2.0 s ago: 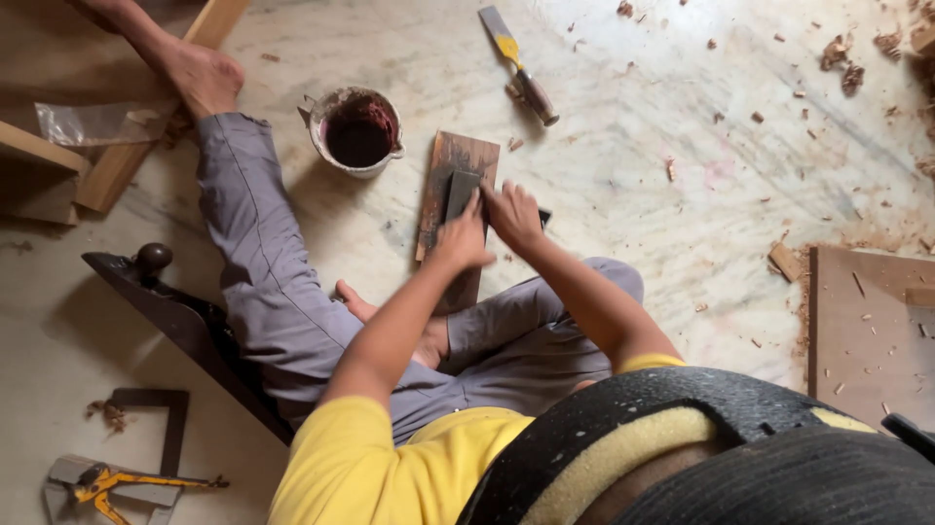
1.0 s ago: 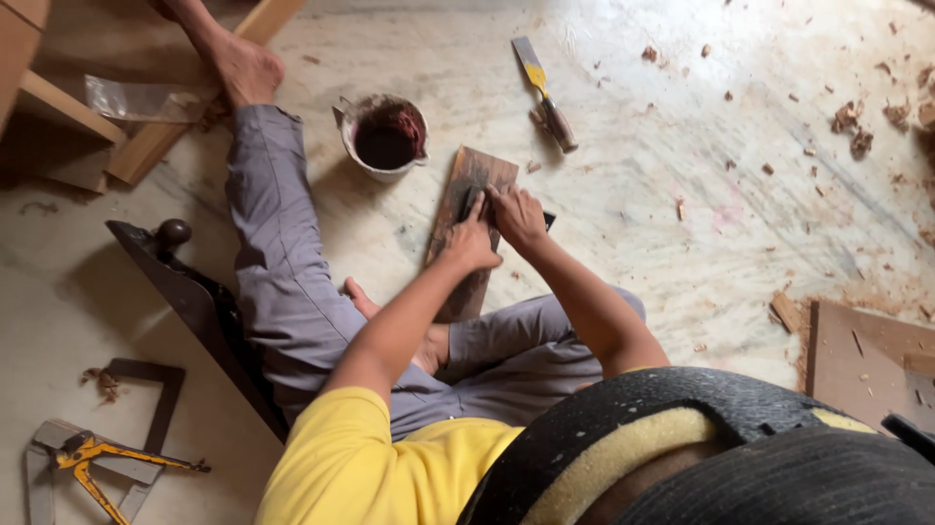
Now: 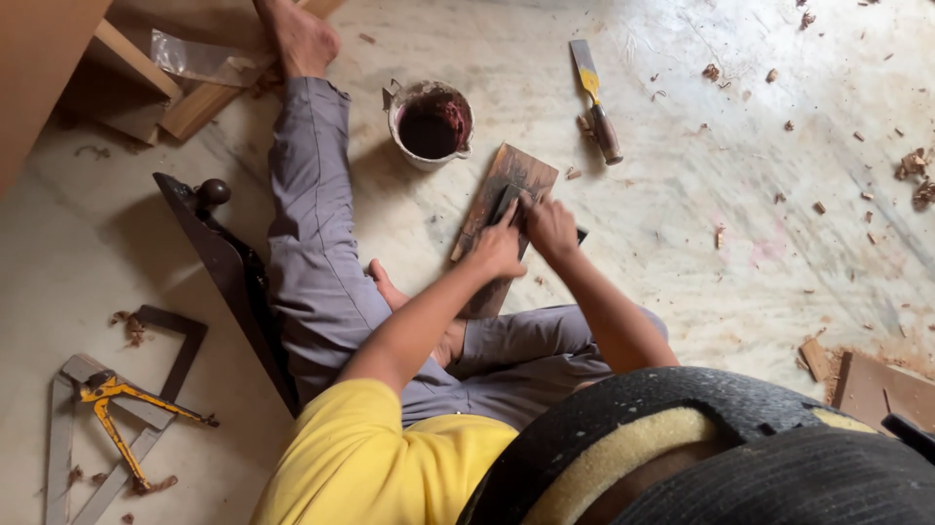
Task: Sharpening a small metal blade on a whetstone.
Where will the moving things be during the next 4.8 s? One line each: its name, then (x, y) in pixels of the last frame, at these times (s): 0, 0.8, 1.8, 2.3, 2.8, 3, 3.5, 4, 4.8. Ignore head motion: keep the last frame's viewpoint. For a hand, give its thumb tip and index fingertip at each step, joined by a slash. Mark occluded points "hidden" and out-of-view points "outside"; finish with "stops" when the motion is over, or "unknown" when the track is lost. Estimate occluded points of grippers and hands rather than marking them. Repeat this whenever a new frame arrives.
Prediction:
dark metal plane blade: (549, 219) (549, 209) (523, 263) (528, 251) (536, 219) (534, 236) (523, 262) (540, 249) (548, 234)
left hand: (518, 270)/(507, 241) (508, 255)/(509, 215) (486, 307)/(492, 254) (496, 297)/(492, 247) (517, 267)/(498, 203) (514, 289)/(499, 218) (495, 318)/(493, 280) (510, 284)/(510, 229) (521, 277)/(514, 214)
right hand: (525, 220)/(523, 190) (524, 208)/(523, 182) (500, 263)/(503, 231) (522, 266)/(505, 237) (522, 225)/(509, 197) (521, 249)/(503, 215) (517, 272)/(498, 237) (518, 249)/(518, 216) (527, 229)/(526, 199)

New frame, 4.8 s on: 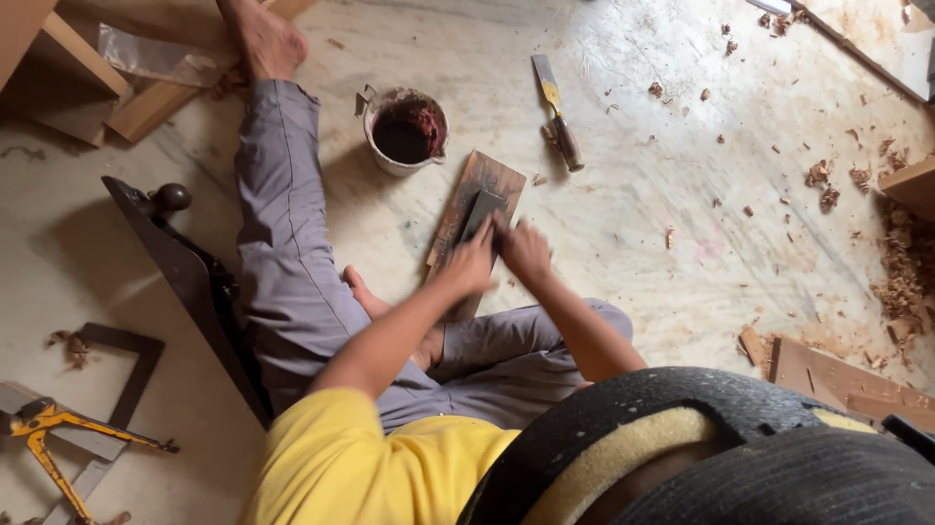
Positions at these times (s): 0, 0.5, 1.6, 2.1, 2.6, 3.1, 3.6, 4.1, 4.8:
dark metal plane blade: (517, 242) (517, 275) (514, 233) (542, 241) (542, 231) (546, 228) (547, 229) (513, 251) (519, 232)
left hand: (491, 284)/(484, 223) (484, 321)/(484, 259) (484, 283)/(479, 256) (517, 289)/(528, 225) unknown
right hand: (497, 237)/(495, 208) (498, 271)/(492, 249) (502, 233)/(495, 208) (513, 245)/(517, 214) (520, 228)/(525, 206) (521, 228)/(532, 203) (528, 226)/(534, 198) (505, 251)/(501, 227) (507, 238)/(490, 198)

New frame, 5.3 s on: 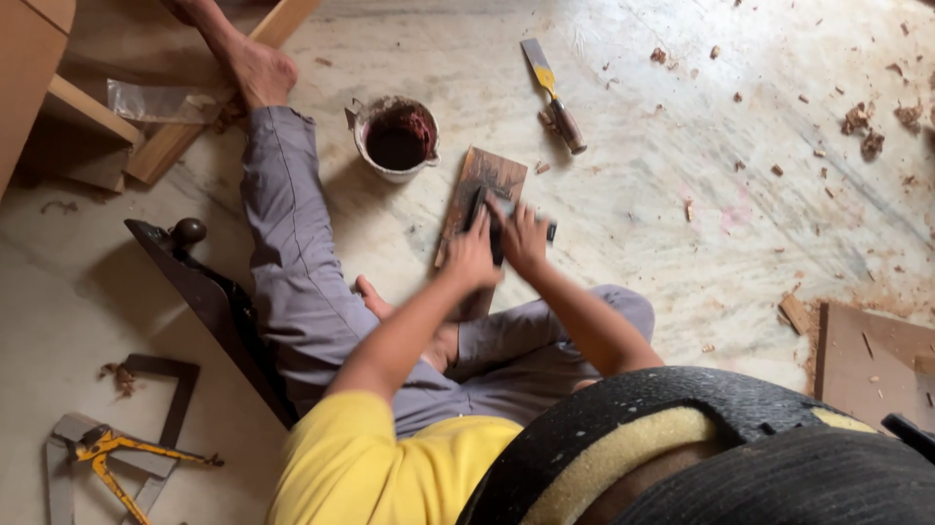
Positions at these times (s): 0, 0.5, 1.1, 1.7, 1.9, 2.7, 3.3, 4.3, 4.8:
dark metal plane blade: (519, 222) (504, 277) (526, 238) (524, 234) (523, 282) (529, 266) (522, 252) (519, 215) (519, 205)
left hand: (495, 283)/(479, 218) (478, 330)/(479, 279) (497, 289)/(490, 228) (490, 287)/(488, 229) (484, 320)/(486, 258) (492, 294)/(494, 248) (482, 311)/(483, 246) (479, 270)/(484, 206) (481, 255)/(484, 191)
right hand: (507, 233)/(489, 199) (504, 280)/(482, 248) (504, 242)/(499, 211) (505, 237)/(500, 207) (502, 269)/(498, 238) (506, 259)/(506, 229) (497, 259)/(494, 227) (496, 223)/(496, 189) (490, 213)/(494, 179)

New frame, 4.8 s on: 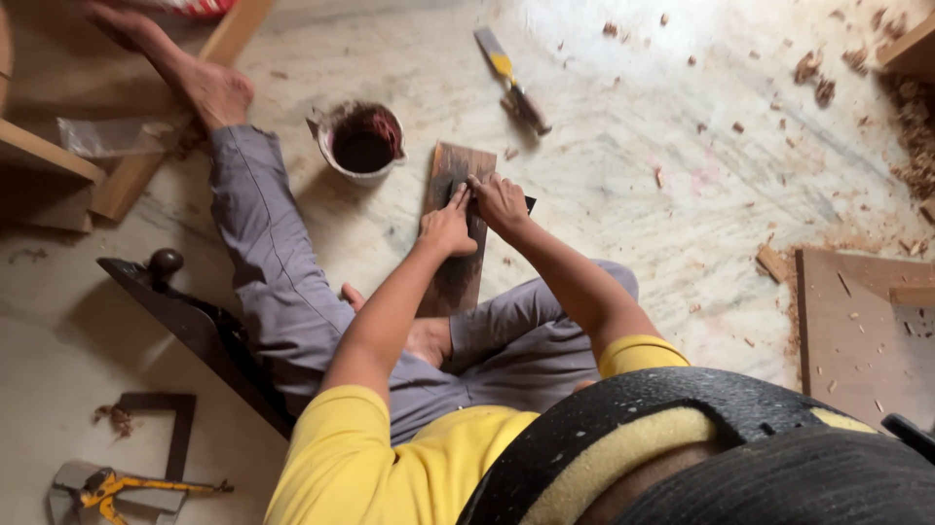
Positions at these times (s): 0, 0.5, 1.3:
dark metal plane blade: (498, 197) (507, 254) (484, 263)
left hand: (468, 249)/(462, 187) (479, 267)/(469, 222) (460, 230)/(454, 249)
right hand: (472, 209)/(472, 176) (481, 258)/(481, 226) (481, 269)/(486, 235)

